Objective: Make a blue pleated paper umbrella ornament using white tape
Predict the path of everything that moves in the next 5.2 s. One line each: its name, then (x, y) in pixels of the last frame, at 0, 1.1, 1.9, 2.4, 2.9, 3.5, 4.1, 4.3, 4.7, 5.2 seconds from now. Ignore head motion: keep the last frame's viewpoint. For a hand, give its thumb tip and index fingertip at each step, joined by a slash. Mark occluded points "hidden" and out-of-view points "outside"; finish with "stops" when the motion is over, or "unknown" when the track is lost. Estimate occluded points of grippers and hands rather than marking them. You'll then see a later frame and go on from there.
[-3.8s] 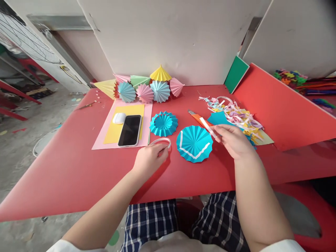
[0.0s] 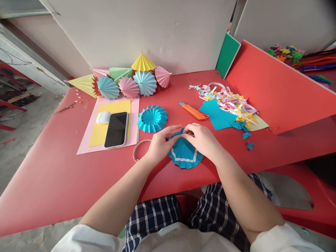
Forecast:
left hand: (180, 136)/(180, 127) (177, 132)/(177, 124) (180, 136)/(178, 122) (179, 136)/(176, 121) (179, 136)/(177, 120) (176, 135)/(177, 123) (180, 136)/(176, 121) stops
right hand: (182, 134)/(185, 136) (188, 130)/(191, 129) (185, 133)/(183, 129) (190, 127)/(190, 130) (189, 127)/(187, 127) (189, 128)/(187, 126) (187, 133)/(184, 129) (187, 133)/(184, 129) (185, 134)/(181, 131) (183, 132)/(181, 132)

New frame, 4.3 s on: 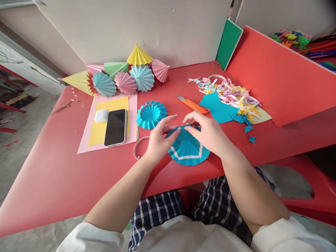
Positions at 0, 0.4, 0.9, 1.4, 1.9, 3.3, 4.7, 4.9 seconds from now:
blue pleated paper cone with white tape lines: (187, 146) (186, 147) (184, 145) (184, 145) (182, 145) (185, 142) (180, 142) (180, 140)
left hand: (180, 131)/(176, 116) (179, 130)/(175, 115) (179, 130)/(174, 115) (179, 130)/(174, 115) (177, 130)/(173, 116) (177, 130)/(175, 117) (174, 129)/(171, 113) (174, 129)/(170, 114)
right hand: (187, 128)/(184, 125) (185, 130)/(182, 126) (183, 127)/(182, 127) (183, 128)/(183, 128) (183, 127)/(182, 129) (186, 124)/(184, 126) (185, 122)/(184, 122) (181, 124)/(181, 126)

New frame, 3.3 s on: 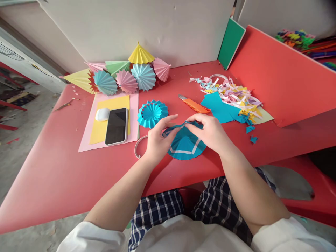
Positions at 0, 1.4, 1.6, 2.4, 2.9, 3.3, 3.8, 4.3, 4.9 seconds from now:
right hand: (187, 124)/(185, 125) (186, 121)/(185, 122) (183, 124)/(182, 125) (186, 124)/(183, 128) (183, 125)/(183, 117) (186, 125)/(186, 125) (183, 127)/(183, 127) (188, 124)/(185, 119) (187, 128)/(184, 127)

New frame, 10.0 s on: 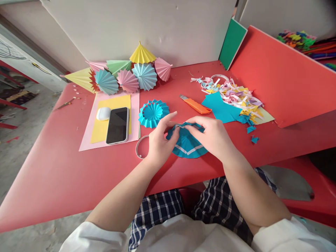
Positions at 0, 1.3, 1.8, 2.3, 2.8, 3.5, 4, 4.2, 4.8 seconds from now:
blue pleated paper cone with white tape lines: (187, 141) (196, 134) (196, 128) (199, 126) (196, 133) (199, 133) (198, 136) stops
long white tape strip: hidden (185, 120) (182, 116) (184, 123) (180, 133) (182, 131) (180, 129) (180, 131) (179, 138)
left hand: (177, 130)/(175, 114) (177, 128)/(178, 123) (177, 128)/(181, 126) (168, 136)/(171, 123) (151, 160)/(151, 151) (181, 149)/(180, 141) (178, 141)/(179, 137) (178, 142)/(180, 139) (177, 145)/(168, 129)
right hand: (188, 126)/(184, 125) (201, 120)/(198, 105) (206, 120)/(205, 102) (212, 113)/(208, 100) (204, 115)/(200, 102) (202, 116)/(201, 107) (204, 121)/(199, 107) (205, 121)/(200, 107) (202, 120)/(198, 114)

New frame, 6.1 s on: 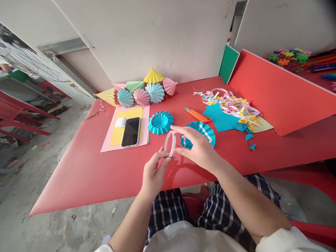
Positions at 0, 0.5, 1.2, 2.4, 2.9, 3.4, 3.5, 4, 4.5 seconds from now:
thin roll of white tape: (170, 144) (167, 142) (175, 126) (174, 126) (177, 132) (163, 137) (158, 145) (160, 142) (159, 142)
short white tape strip: hidden hidden (193, 126) (187, 129) (183, 134) (217, 116) (220, 114) (201, 126) (195, 127)
left hand: (168, 157)/(171, 157) (167, 156)/(169, 155) (185, 128)/(185, 127) (183, 132)/(185, 129) (180, 137)/(182, 134) (167, 145)/(171, 142) (164, 151)/(168, 147) (165, 146)/(172, 149) (187, 131)/(183, 120)
right hand: (173, 150)/(169, 130) (172, 148)/(169, 138) (200, 123)/(200, 124) (189, 130)/(184, 130) (186, 135)/(183, 137) (219, 119)/(214, 114) (226, 114)/(220, 111) (204, 124)/(202, 118) (197, 127)/(195, 121)

